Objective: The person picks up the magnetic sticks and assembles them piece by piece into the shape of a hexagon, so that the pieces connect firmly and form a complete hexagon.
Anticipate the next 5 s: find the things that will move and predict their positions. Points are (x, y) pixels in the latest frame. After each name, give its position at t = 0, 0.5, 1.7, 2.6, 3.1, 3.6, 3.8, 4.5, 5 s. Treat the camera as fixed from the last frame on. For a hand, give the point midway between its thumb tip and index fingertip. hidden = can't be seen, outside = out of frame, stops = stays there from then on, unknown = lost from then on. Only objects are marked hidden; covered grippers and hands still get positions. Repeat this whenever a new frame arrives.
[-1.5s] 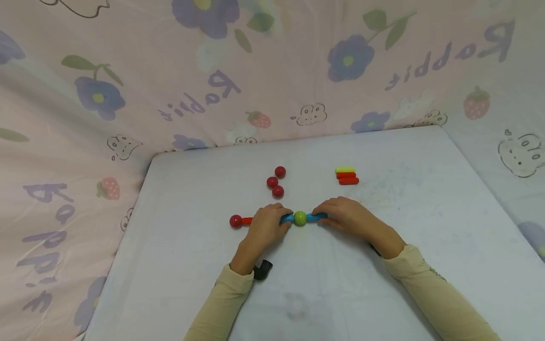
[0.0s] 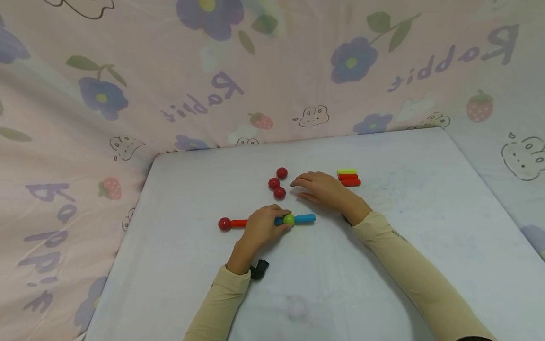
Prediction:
red magnetic ball: (279, 193) (279, 193) (286, 196) (314, 199) (321, 208) (319, 211) stops
right hand: (298, 193) (286, 194) (288, 199) (317, 202) (323, 211) (322, 213) stops

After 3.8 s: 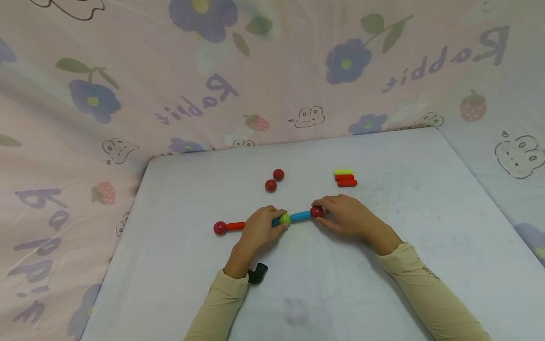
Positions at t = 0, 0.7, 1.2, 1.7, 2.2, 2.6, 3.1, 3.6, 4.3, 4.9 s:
magnetic stick and ball chain: (284, 220) (285, 219) (285, 220) (283, 221) (286, 215) (287, 210) (290, 208) (291, 211) (286, 216) (279, 224)
left hand: (289, 221) (289, 220) (289, 222) (280, 219) (258, 215) (252, 214) (266, 213) (269, 218) (281, 225) (285, 226)

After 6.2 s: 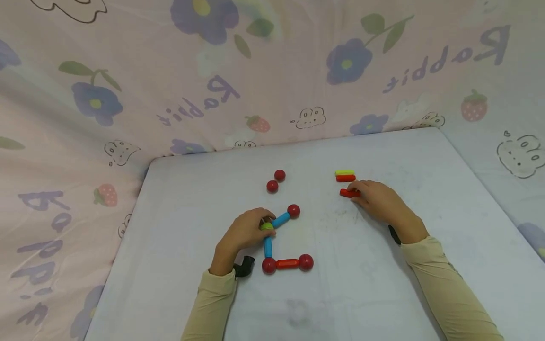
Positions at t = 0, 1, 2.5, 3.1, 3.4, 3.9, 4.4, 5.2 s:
magnetic stick and ball chain: (267, 228) (267, 229) (267, 245) (253, 246) (251, 246) stops
red magnetic ball: (294, 211) (293, 214) (286, 216) (266, 215) (262, 214) stops
red magnetic stick: (349, 193) (331, 204) (301, 214) (279, 209) stops
left hand: (278, 228) (278, 229) (288, 218) (271, 217) (267, 215) stops
right hand: (355, 198) (336, 208) (307, 218) (303, 218) (304, 218) (304, 212) (294, 192) (280, 183)

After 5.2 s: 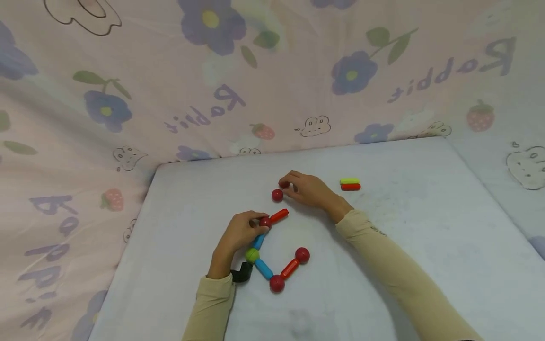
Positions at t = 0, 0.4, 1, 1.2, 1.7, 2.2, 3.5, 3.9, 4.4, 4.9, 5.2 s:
red magnetic ball: (278, 195) (278, 195) (281, 196) (282, 197) (289, 200) (298, 206) (298, 214) (299, 214) (297, 213) (293, 210) (293, 210)
right hand: (284, 190) (281, 197) (283, 199) (285, 200) (292, 202) (299, 208) (299, 216) (300, 217) (328, 197) (354, 192) (355, 195)

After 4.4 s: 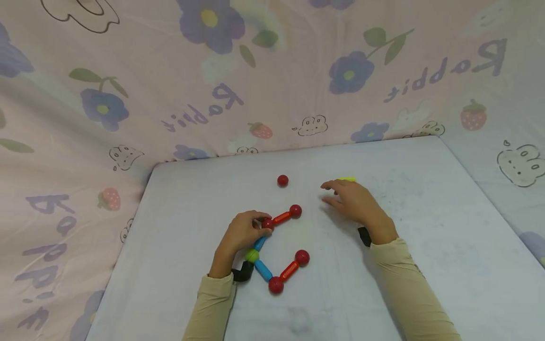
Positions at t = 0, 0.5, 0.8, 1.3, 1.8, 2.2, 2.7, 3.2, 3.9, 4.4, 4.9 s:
magnetic stick and ball chain: (252, 256) (251, 256) (250, 256) (248, 252) (248, 251) (243, 249) (247, 250) (265, 261) (268, 263) (269, 263) (273, 264)
red magnetic ball: (267, 224) (264, 223) (264, 223) (256, 219) (256, 219) (249, 216) (242, 217) (252, 223) (254, 223) (258, 223) (263, 226)
red magnetic ball: (295, 211) (291, 208) (291, 208) (283, 205) (285, 212) (278, 208) (270, 203) (276, 208) (274, 207) (280, 209) (287, 210)
red magnetic stick: (282, 218) (278, 216) (277, 216) (269, 212) (270, 215) (263, 212) (257, 210) (265, 218) (265, 218) (270, 218) (277, 219)
red magnetic stick: (348, 187) (348, 188) (349, 191) (349, 193) (349, 193) (348, 193) (348, 194) (346, 194) (331, 199) (316, 205) (307, 211)
left hand: (273, 227) (270, 225) (268, 223) (259, 218) (262, 219) (255, 219) (251, 218) (263, 226) (265, 225) (269, 225) (275, 226)
right hand: (325, 196) (351, 190) (352, 193) (351, 194) (350, 194) (351, 195) (350, 195) (348, 195) (332, 202) (317, 209) (307, 215)

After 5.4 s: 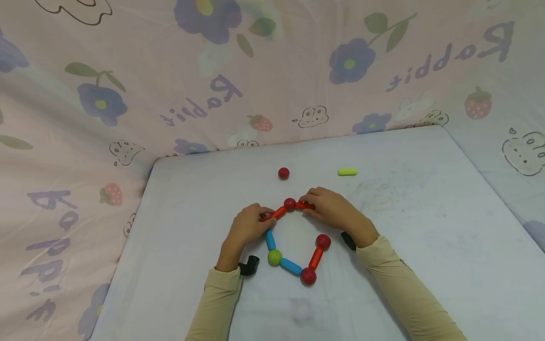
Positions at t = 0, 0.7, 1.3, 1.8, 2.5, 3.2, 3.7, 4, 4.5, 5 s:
magnetic stick and ball chain: (275, 257) (270, 250) (290, 251) stops
red magnetic ball: (264, 220) (251, 216) (262, 236) stops
red magnetic ball: (290, 205) (272, 199) (272, 203) stops
red magnetic stick: (278, 213) (263, 208) (267, 219) (267, 219) hidden hidden hidden hidden hidden hidden
red magnetic stick: (304, 207) (287, 200) stops
left hand: (276, 218) (260, 215) (263, 212) (281, 198) (281, 204) stops
right hand: (304, 210) (298, 217) (313, 202) (324, 198) (323, 195) (316, 187) (300, 181) (292, 175) (282, 178) (284, 179)

